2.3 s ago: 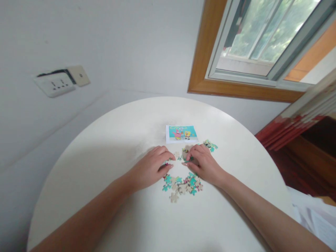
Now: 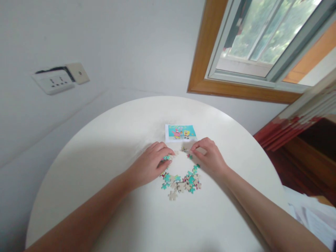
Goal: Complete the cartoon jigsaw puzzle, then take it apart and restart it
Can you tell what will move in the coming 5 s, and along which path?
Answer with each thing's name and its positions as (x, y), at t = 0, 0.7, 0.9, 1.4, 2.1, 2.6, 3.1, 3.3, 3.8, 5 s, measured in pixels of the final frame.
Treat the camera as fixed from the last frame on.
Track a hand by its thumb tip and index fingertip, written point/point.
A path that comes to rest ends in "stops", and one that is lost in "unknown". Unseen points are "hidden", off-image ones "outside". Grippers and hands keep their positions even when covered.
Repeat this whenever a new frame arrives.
teal puzzle piece: (168, 158) (165, 155) (163, 154) (169, 157) (176, 155) (203, 144) hidden hidden hidden hidden
teal patterned puzzle piece: (188, 151) (201, 141) hidden hidden hidden hidden hidden hidden hidden hidden
left hand: (169, 160)/(174, 157) (166, 158)/(171, 154) (164, 156)/(169, 153) (174, 160)/(171, 157) (174, 152)/(173, 158) (156, 139)/(161, 140) (160, 147)/(163, 145) (160, 150)/(163, 147) (164, 155)/(160, 152) (167, 150)/(168, 146)
right hand: (192, 152)/(190, 154) (204, 144)/(200, 143) (186, 158)/(180, 152) (183, 160)/(177, 152) (183, 156)/(180, 156) (205, 142)/(204, 144) (207, 143)/(205, 142) (202, 153)/(194, 153) (199, 161)/(191, 164) (206, 142)/(204, 145)

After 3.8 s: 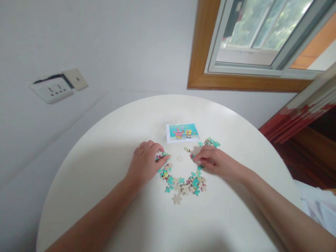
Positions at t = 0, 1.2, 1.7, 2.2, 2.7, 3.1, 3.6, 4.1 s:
left hand: (166, 157)/(162, 153) (168, 152)/(169, 148) (159, 150)/(162, 148) (165, 166)/(166, 161) (159, 160)/(162, 159) (166, 172)/(174, 170) (163, 162)/(170, 161) (187, 194)/(187, 179)
right hand: (202, 162)/(194, 164) (209, 141)/(207, 144) (217, 137)/(217, 139) (199, 157)/(190, 155) (204, 163)/(196, 165) (207, 165)/(200, 166) (203, 163)/(199, 164) (200, 170)/(199, 167)

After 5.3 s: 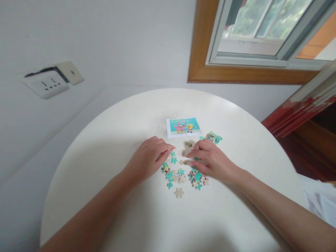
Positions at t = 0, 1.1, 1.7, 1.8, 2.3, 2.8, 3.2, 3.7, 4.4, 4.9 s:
teal puzzle piece: (174, 160) (174, 160) (174, 160) (175, 161) (177, 164) (189, 153) (216, 134) hidden hidden hidden
right hand: (192, 162)/(187, 157) (221, 129)/(220, 130) (181, 164)/(176, 160) (181, 165)/(177, 160) (182, 166)/(180, 164) (196, 151)/(194, 153) (216, 133)/(215, 134) (211, 140)/(207, 142) (197, 178)/(190, 180) (192, 179)/(184, 177)

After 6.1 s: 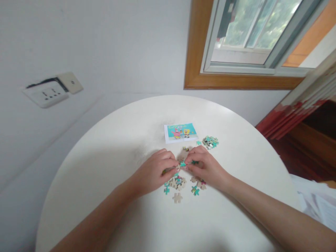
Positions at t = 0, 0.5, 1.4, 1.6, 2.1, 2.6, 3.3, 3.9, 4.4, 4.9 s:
teal puzzle piece: (182, 165) (210, 133) hidden hidden hidden hidden hidden hidden hidden hidden
beige-backed puzzle piece: hidden hidden (179, 162) (179, 162) (171, 158) hidden hidden hidden hidden hidden
teal and white puzzle piece: hidden hidden hidden hidden hidden hidden hidden (180, 182) (177, 169) (177, 172)
left hand: (178, 171)/(179, 170) (172, 162)/(174, 166) (175, 163)/(176, 168) (175, 163)/(177, 168) (168, 159)/(174, 157) (171, 187)/(176, 178) (172, 176)/(173, 178) (170, 165)/(170, 166) (168, 163)/(168, 164) (160, 179)/(166, 177)
right hand: (185, 167)/(184, 167) (212, 135)/(211, 137) (185, 163)/(180, 162) (186, 162)/(182, 163) (187, 175)/(179, 173) (186, 174)/(182, 172) (189, 180)/(185, 182) (186, 184)/(182, 185) (181, 173)/(178, 169) (181, 174)/(182, 172)

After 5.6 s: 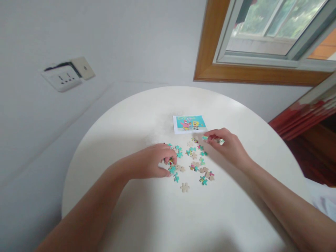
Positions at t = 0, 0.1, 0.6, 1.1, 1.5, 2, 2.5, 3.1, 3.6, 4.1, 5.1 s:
teal and white puzzle piece: (205, 138) (215, 133) hidden hidden hidden hidden hidden hidden hidden hidden hidden
beige-backed teal puzzle piece: (181, 169) (181, 169) (181, 169) (177, 167) (186, 156) (220, 130) hidden hidden hidden hidden hidden
teal and yellow puzzle piece: (203, 181) (203, 181) (203, 181) (203, 181) (203, 181) (203, 181) (203, 181) (203, 181) (203, 181) (203, 181) (191, 182)
pink puzzle piece: hidden hidden hidden hidden hidden hidden hidden (200, 165) (195, 172) (194, 171) (194, 176)
left hand: (168, 173)/(174, 167) (168, 172)/(173, 169) (167, 157)/(168, 160) (168, 156)/(172, 156) (170, 155)/(173, 155) (170, 154)/(173, 153) (178, 158)/(181, 159) (183, 162)/(188, 161) (182, 161)/(187, 161) (178, 162)/(184, 164) (190, 174)/(193, 173)
right hand: (209, 140)/(205, 137) (217, 136)/(213, 133) (192, 158)/(186, 155) (184, 168)/(179, 168) (192, 156)/(189, 156) (227, 132)/(221, 132) (214, 166)/(205, 167) (206, 165)/(205, 170) (198, 168)/(197, 170) unknown

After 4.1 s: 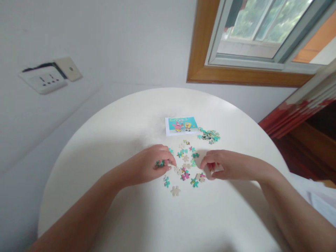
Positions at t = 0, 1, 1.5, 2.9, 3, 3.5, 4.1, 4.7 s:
teal and yellow puzzle piece: (194, 182) (183, 186) (179, 187) stops
left hand: (169, 166)/(175, 168) (181, 178)/(184, 177) (175, 170)/(181, 172) (167, 156)/(174, 157) (167, 156)/(174, 158) (166, 156)/(173, 156) (164, 152)/(171, 152) (164, 153)/(172, 152)

